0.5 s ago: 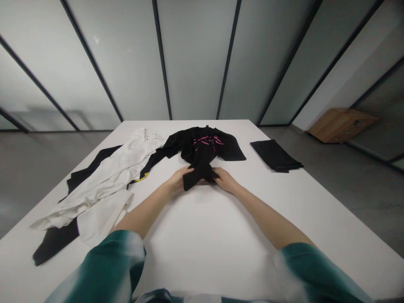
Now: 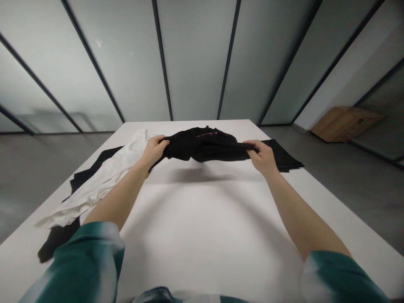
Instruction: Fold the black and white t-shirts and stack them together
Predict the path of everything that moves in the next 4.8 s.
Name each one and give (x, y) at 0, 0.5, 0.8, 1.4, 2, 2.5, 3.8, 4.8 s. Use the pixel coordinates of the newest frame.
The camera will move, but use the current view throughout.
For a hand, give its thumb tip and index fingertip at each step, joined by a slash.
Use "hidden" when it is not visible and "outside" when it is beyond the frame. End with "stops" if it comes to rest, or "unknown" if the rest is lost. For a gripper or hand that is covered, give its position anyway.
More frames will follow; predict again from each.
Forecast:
black t-shirt with pink lettering: (205, 146) (206, 143) (202, 147) (210, 169) (210, 169) (208, 169) (207, 186) (207, 189)
left hand: (169, 141)/(170, 145) (159, 121)/(161, 126) (187, 120)/(191, 123) (195, 175)/(194, 168) (194, 172)/(190, 172) (192, 167)/(189, 161) (182, 168)/(178, 159) (170, 152)/(171, 151)
right hand: (246, 149)/(242, 145) (245, 137)/(242, 139) (191, 199)/(185, 195) (226, 171)/(224, 166) (227, 175)/(225, 168) (222, 170)/(224, 160) (257, 151)/(256, 149) (234, 155)/(231, 153)

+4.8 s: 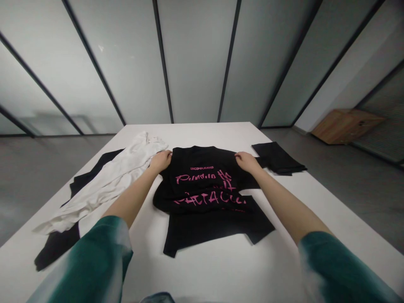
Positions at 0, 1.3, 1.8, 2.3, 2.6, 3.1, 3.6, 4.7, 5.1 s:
black t-shirt with pink lettering: (208, 194) (209, 191) (208, 193) (207, 193) (206, 195) (206, 188) (209, 186) (203, 187) (202, 187)
left hand: (171, 156)/(172, 154) (184, 179)/(175, 165) (167, 169)/(157, 174) (176, 155)/(176, 151) (176, 154)/(176, 152) (178, 138)/(174, 130) (178, 172)/(175, 169) (181, 180)/(179, 172) (180, 181)/(178, 172)
right hand: (236, 158)/(233, 156) (233, 173)/(236, 166) (244, 170)/(243, 168) (240, 153)/(238, 152) (227, 153)/(227, 153) (226, 138)/(228, 132) (234, 169)/(234, 173) (243, 167)/(245, 165) (253, 160)/(262, 162)

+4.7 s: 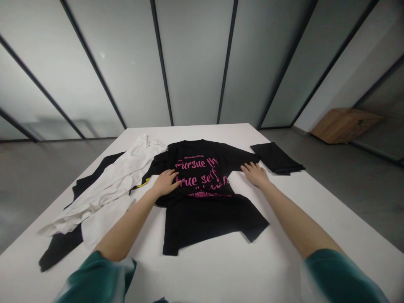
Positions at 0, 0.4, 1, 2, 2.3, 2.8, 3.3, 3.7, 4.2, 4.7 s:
left hand: (181, 181)/(179, 173) (180, 182)/(178, 174) (180, 183)/(179, 174) (180, 183)/(181, 177) (181, 183)/(181, 177) (178, 179)/(179, 172) (160, 163)/(159, 157) (127, 140)/(133, 139) (139, 148)/(137, 152) unknown
right hand: (242, 167)/(244, 165) (251, 160)/(261, 162) (262, 150)/(265, 148) (222, 140)/(220, 141) (214, 166)/(216, 161) (223, 171)/(221, 167) stops

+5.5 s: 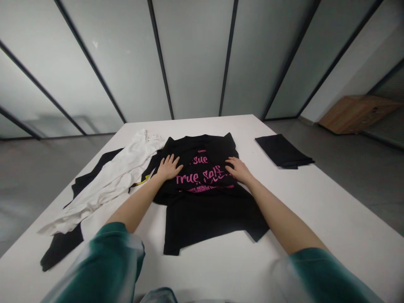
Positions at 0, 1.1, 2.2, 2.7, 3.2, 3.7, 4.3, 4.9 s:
black t-shirt with pink lettering: (202, 183) (200, 187) (200, 177) (202, 179) (202, 180) (201, 173) (198, 173) (199, 179)
left hand: (182, 165)/(178, 156) (166, 133)/(167, 139) (167, 175)/(158, 174) (176, 179)/(174, 163) (164, 181)/(162, 167) (166, 178)/(155, 164) (146, 172)/(141, 168) (138, 183)/(142, 174)
right hand: (225, 167)/(224, 162) (231, 133)/(231, 138) (227, 178)/(228, 177) (231, 172)/(222, 168) (244, 173)/(241, 167) unknown

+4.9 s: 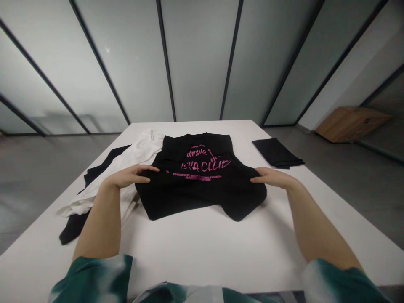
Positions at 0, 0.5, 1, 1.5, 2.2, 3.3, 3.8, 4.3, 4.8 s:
black t-shirt with pink lettering: (201, 172) (199, 152) (200, 153) (207, 169) (209, 171) (208, 169) (207, 168) stops
left hand: (147, 172)/(150, 166) (158, 157)/(156, 154) (158, 162)/(157, 163) (158, 178)/(155, 176) (172, 157)/(171, 154) (170, 148)/(167, 149) (167, 141)/(166, 141) (168, 154)/(162, 149) (165, 171)/(162, 162)
right hand: (251, 182)/(247, 177) (240, 156)/(239, 151) (240, 159)/(240, 160) (263, 182)/(264, 182) (244, 162)/(245, 161) (245, 150)/(246, 147) (247, 145)/(245, 142) (244, 153)/(247, 149) (251, 173)/(257, 175)

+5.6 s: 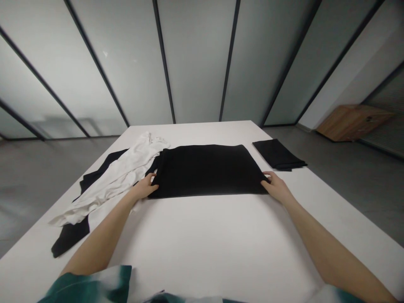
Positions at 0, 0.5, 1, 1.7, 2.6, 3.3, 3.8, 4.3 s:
black t-shirt with pink lettering: (208, 170) (206, 170) (208, 170) (207, 170) (206, 170) (208, 171) (211, 178) (214, 180)
left hand: (159, 184)/(158, 175) (169, 147)/(170, 148) (181, 170)/(188, 160) (176, 158)/(174, 157) (166, 154)/(164, 149) (166, 166)/(167, 161) (195, 156)/(193, 152) (208, 156)/(205, 153)
right hand: (261, 182)/(260, 176) (260, 181)/(258, 177) (260, 182)/(258, 177) (260, 182)/(258, 177) (260, 182)/(259, 173) (264, 173)/(260, 169) (262, 169)/(267, 177) (241, 185)/(246, 186)

